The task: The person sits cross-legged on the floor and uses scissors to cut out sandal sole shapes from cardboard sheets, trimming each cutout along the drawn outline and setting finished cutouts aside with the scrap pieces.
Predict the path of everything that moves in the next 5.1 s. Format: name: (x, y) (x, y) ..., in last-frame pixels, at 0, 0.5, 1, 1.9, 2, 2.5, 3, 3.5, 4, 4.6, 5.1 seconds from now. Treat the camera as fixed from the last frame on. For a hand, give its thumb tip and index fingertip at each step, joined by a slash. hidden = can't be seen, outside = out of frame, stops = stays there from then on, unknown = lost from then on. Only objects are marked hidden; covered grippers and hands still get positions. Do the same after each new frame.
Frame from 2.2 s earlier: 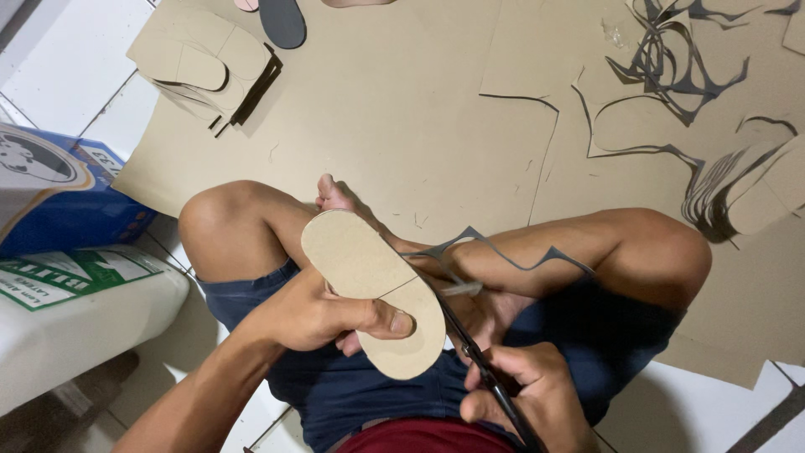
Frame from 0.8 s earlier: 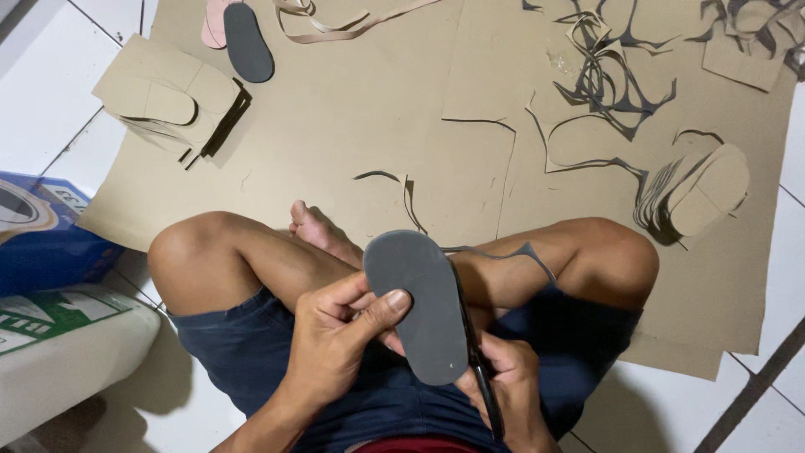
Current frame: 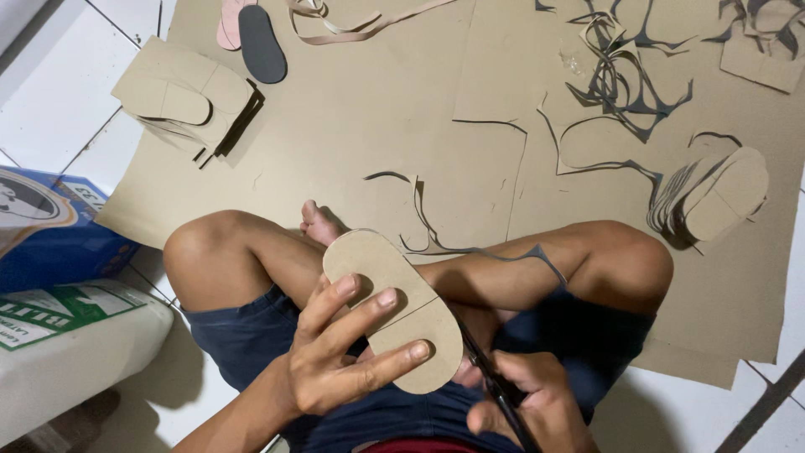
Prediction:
black scissors: (484, 367) (510, 326) (515, 341) (539, 324) (508, 317) (520, 329) (527, 331) (627, 336) (732, 290) (637, 310) (491, 257)
tan and gray sole cutout: (395, 311) (434, 308) (422, 335) (453, 313) (466, 330) (462, 288) (460, 296) (553, 270) (726, 193) stops
left hand: (396, 328)/(426, 344) (415, 302)/(431, 283) (413, 320)/(421, 304) (415, 287)/(447, 281) (464, 324)/(468, 264) (460, 299)/(467, 267) (450, 246)/(462, 227) (530, 256)/(531, 228) (426, 263)/(439, 229) (733, 21)/outside (302, 114)/(276, 87)
right hand: (476, 425)/(472, 380) (465, 349)/(451, 334) (480, 372)/(491, 321) (500, 331)/(489, 319) (491, 331)/(469, 329) (478, 337)/(479, 322) (483, 341)/(477, 324) (582, 323)/(580, 334) (699, 278)/(678, 279) (621, 303)/(619, 294) (475, 279)/(476, 271)

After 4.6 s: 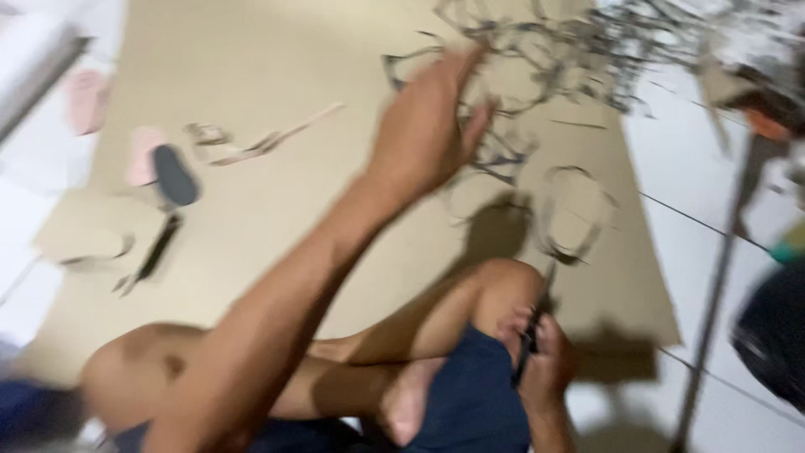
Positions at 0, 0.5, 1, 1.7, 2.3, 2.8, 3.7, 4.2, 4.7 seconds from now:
black scissors: (533, 325) (416, 309) (415, 297) (332, 239) (354, 237) (382, 319) (394, 363) (436, 315) (419, 328)
dark gray sole with tan back: (175, 175) (175, 175) (175, 175) (175, 175) (186, 155) (291, 317) (317, 395) (270, 313) (331, 304)
small tan insole cutout: (94, 244) (94, 244) (86, 245) (308, 236) (305, 226) stops
left hand: (481, 116)/(471, 52) (213, 227)/(187, 209) (106, 223)/(53, 238) (284, 225)/(283, 217) (184, 159)/(180, 160) (248, 314)/(248, 301) (285, 388)/(286, 377) (272, 354)/(278, 330) (318, 338)/(329, 330)
right hand: (519, 322)/(518, 315) (406, 333)/(407, 326) (395, 333)/(400, 332) (313, 254)/(316, 256) (339, 247)/(345, 258) (369, 332)/(375, 323) (379, 388)/(394, 365) (412, 338)/(414, 329) (391, 347)/(389, 331)

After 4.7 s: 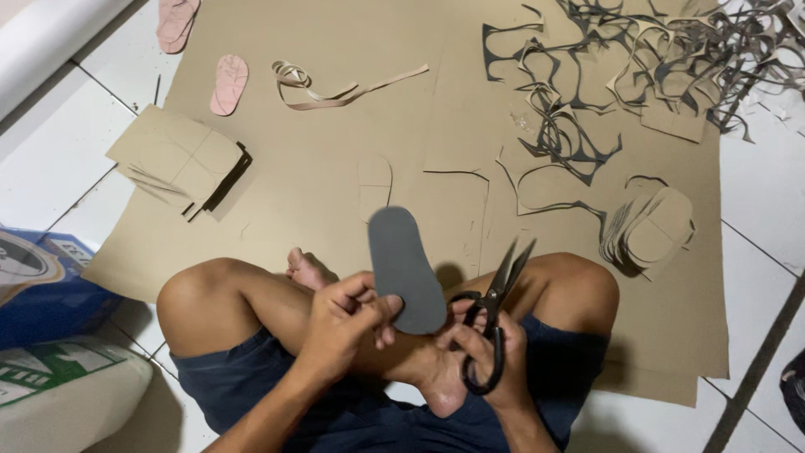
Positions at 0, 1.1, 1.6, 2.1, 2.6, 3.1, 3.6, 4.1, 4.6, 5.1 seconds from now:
black scissors: (491, 312) (538, 312) (537, 305) (558, 300) (685, 283) (469, 271) (454, 270) (447, 274) (447, 275) (462, 277)
dark gray sole with tan back: (405, 271) (492, 280) (486, 275) (518, 276) (666, 225) hidden hidden hidden hidden hidden
small tan insole cutout: (374, 186) (376, 186) (488, 267) (518, 268) (663, 224) stops
stack of marked cardboard sheets: (179, 159) (179, 159) (179, 159) (179, 159) (179, 159) (182, 159) (187, 158) (238, 137) (297, 180) (297, 192)
left hand: (393, 301)/(402, 296) (391, 199)/(365, 178) (449, 252)/(441, 267) (504, 265)/(518, 260) (382, 222)/(381, 206) (238, 153)/(209, 150) (198, 162)/(114, 177) (218, 149)/(200, 139) (348, 212)/(305, 158) (424, 306)/(403, 242)
right hand: (460, 325)/(457, 309) (509, 315)/(511, 313) (507, 305)/(509, 304) (531, 303)/(533, 300) (666, 265)/(663, 281) (459, 280)/(450, 287) (437, 285)/(440, 289) (432, 287)/(434, 288) (431, 286)/(432, 291) (448, 283)/(442, 286)

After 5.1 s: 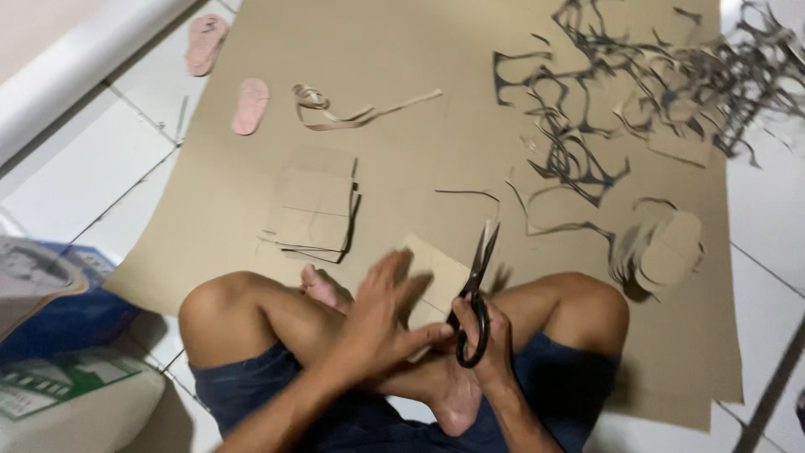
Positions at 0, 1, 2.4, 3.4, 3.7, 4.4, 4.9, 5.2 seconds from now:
black scissors: (473, 296) (469, 397) (467, 395) (476, 379) (472, 392) (470, 400) (467, 404) (465, 407)
cardboard sheet with sole outlines: (430, 283) (419, 278) (420, 319) (425, 360) (420, 373) (417, 401) (408, 419) (398, 425)
cardboard offcut with sole outline: hidden hidden hidden hidden hidden (479, 344) (474, 361) (474, 361)
left hand: (436, 324)/(416, 260) (422, 333)/(432, 345) (418, 347)/(420, 391) (401, 328)/(414, 343) (404, 331)/(412, 356) (414, 351)/(417, 377) (419, 365)/(416, 386) (417, 371)/(396, 396)
right hand: (459, 301)/(453, 305) (465, 425)/(431, 363) (438, 404)/(438, 386) (452, 393)/(450, 367) (446, 404)/(446, 386) (446, 412)/(443, 396) (440, 420)/(439, 402) (439, 428)/(438, 410)

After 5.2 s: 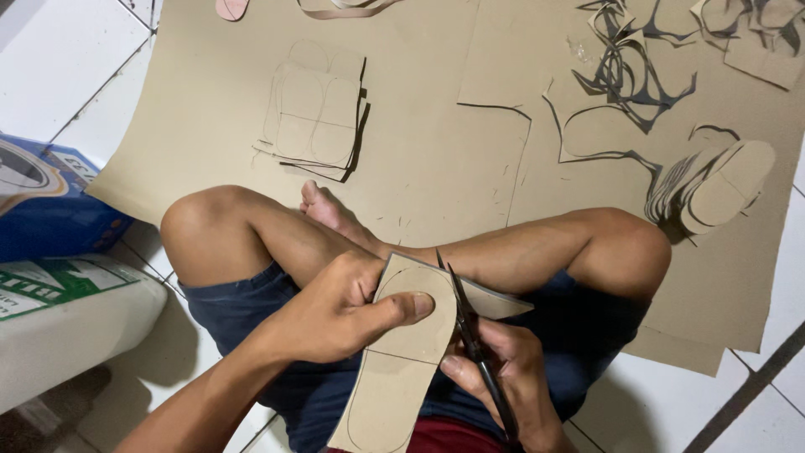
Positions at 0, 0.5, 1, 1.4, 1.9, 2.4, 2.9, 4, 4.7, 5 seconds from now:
black scissors: (470, 340) (469, 341) (467, 321) (476, 333) (476, 340) (474, 340) (474, 343) (470, 352) (489, 379) (497, 404)
cardboard sheet with sole outlines: (398, 356) (380, 357) (368, 294) (376, 309) (372, 304) (368, 291) (371, 275) (394, 267) (427, 305) (433, 312)
left hand: (422, 302)/(397, 326) (414, 315)/(423, 322) (416, 278)/(428, 256) (425, 292)/(386, 225) (420, 295)/(434, 287) (414, 297)/(423, 263) (416, 302)/(416, 261) (400, 271)/(411, 268) (431, 303)/(435, 324) (436, 306)/(450, 322)
right hand: (441, 358)/(442, 340) (447, 369)/(455, 356) (442, 362)/(442, 331) (463, 370)/(446, 333) (461, 378)/(456, 351) (469, 378)/(455, 349) (472, 385)/(449, 341) (456, 392)/(443, 355) (446, 364)/(441, 329) (448, 367)/(452, 344)

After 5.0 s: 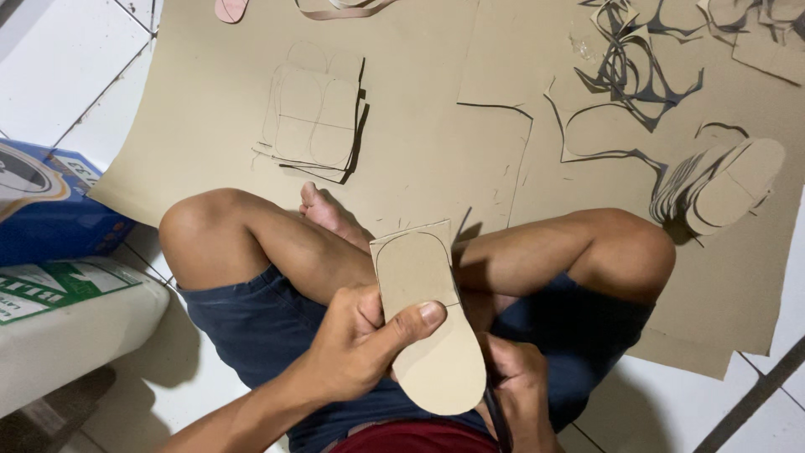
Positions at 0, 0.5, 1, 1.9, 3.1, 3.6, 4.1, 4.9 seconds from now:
black scissors: (494, 409) (497, 404) (500, 398) (482, 371) (472, 339) (471, 349) (470, 350) (467, 356)
cardboard sheet with sole outlines: (428, 317) (440, 347) (447, 360) (415, 378) (379, 323) (372, 326) (366, 317) (361, 293)
left hand: (430, 312)/(446, 327) (429, 311)/(444, 310) (439, 318)/(459, 314) (432, 335)/(449, 344) (414, 289)/(379, 231) (410, 319)/(399, 249) (407, 310)/(410, 266) (399, 318)/(403, 305)
right hand: (446, 371)/(450, 347) (460, 351)/(448, 326) (454, 360)/(444, 334) (447, 372)/(438, 312) (456, 364)/(440, 327) (461, 382)/(450, 348) (465, 389)/(448, 344) (469, 398)/(441, 348)

